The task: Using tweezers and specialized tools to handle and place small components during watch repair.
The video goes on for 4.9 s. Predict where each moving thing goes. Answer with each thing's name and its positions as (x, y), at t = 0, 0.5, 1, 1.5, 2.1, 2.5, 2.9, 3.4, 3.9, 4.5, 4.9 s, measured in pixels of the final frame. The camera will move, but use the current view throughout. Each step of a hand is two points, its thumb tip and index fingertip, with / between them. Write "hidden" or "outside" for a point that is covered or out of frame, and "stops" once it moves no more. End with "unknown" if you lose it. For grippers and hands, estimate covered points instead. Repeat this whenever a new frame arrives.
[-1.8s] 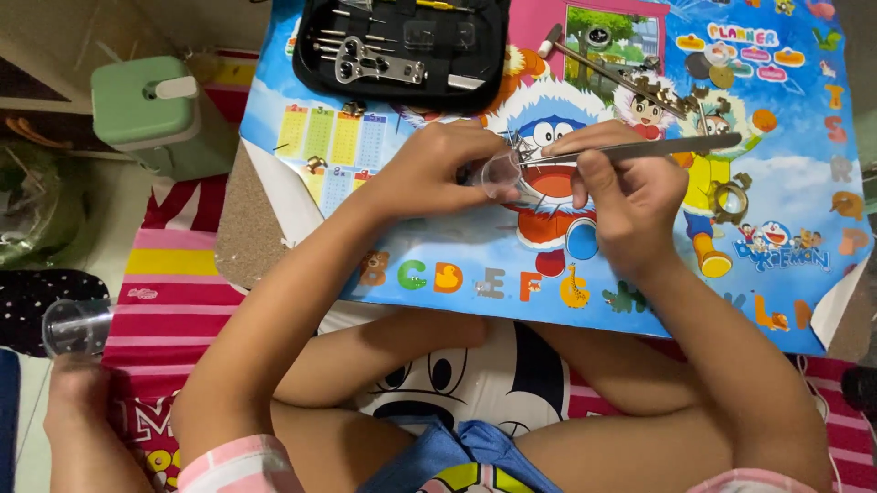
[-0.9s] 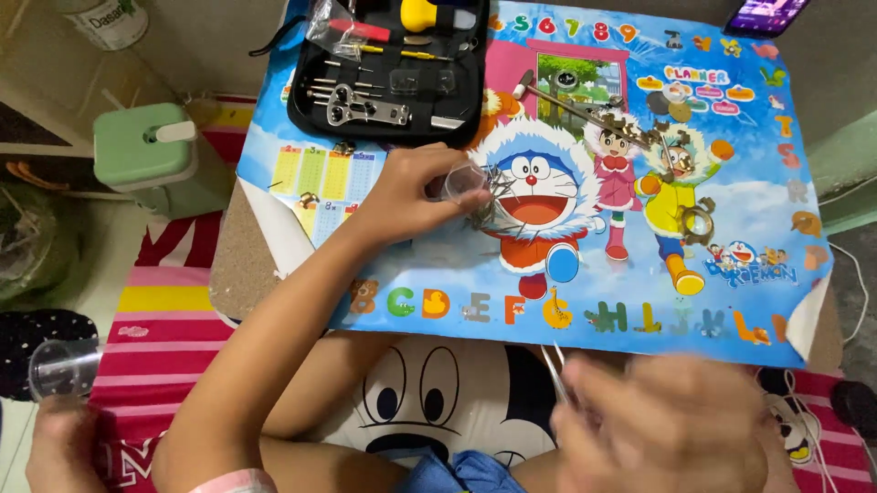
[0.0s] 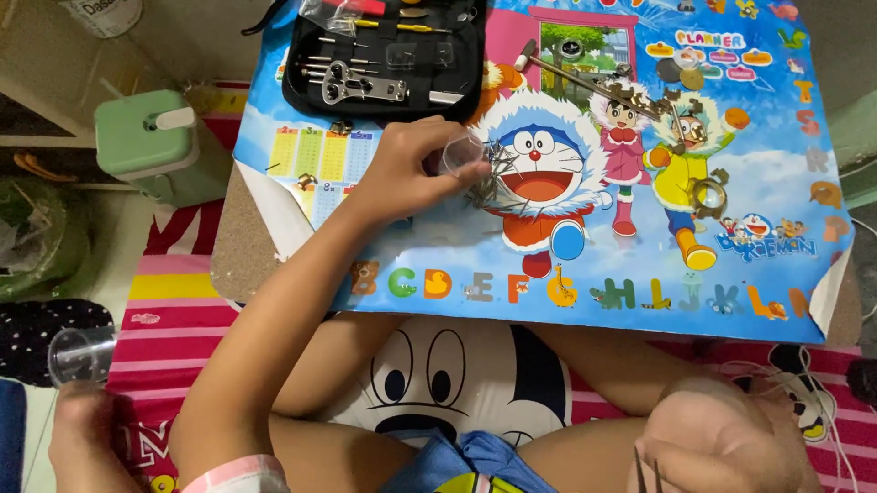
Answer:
metal tweezers: (609, 305) (638, 267) (560, 186) (552, 194) (603, 165) (593, 131) (575, 126) (665, 89) hidden hidden hidden

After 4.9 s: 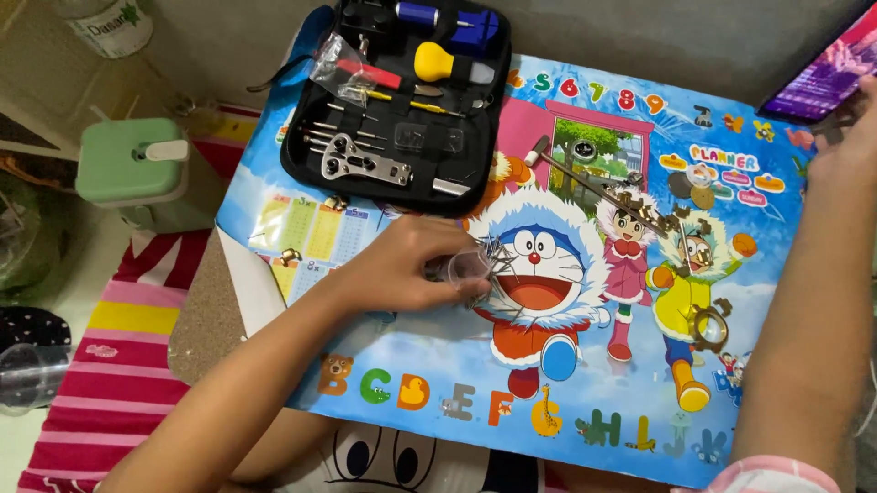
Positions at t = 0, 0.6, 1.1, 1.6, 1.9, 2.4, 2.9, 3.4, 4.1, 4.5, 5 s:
metal tweezers: hidden hidden hidden hidden hidden hidden hidden hidden outside outside (815, 157)
right hand: (868, 82)/(854, 76) (857, 79)/(870, 79) (843, 92)/(857, 92) (835, 96)/(861, 95) (845, 85)/(860, 95) (832, 99)/(860, 98) (845, 88)/(859, 98) outside (840, 90)/outside (836, 113)/outside outside

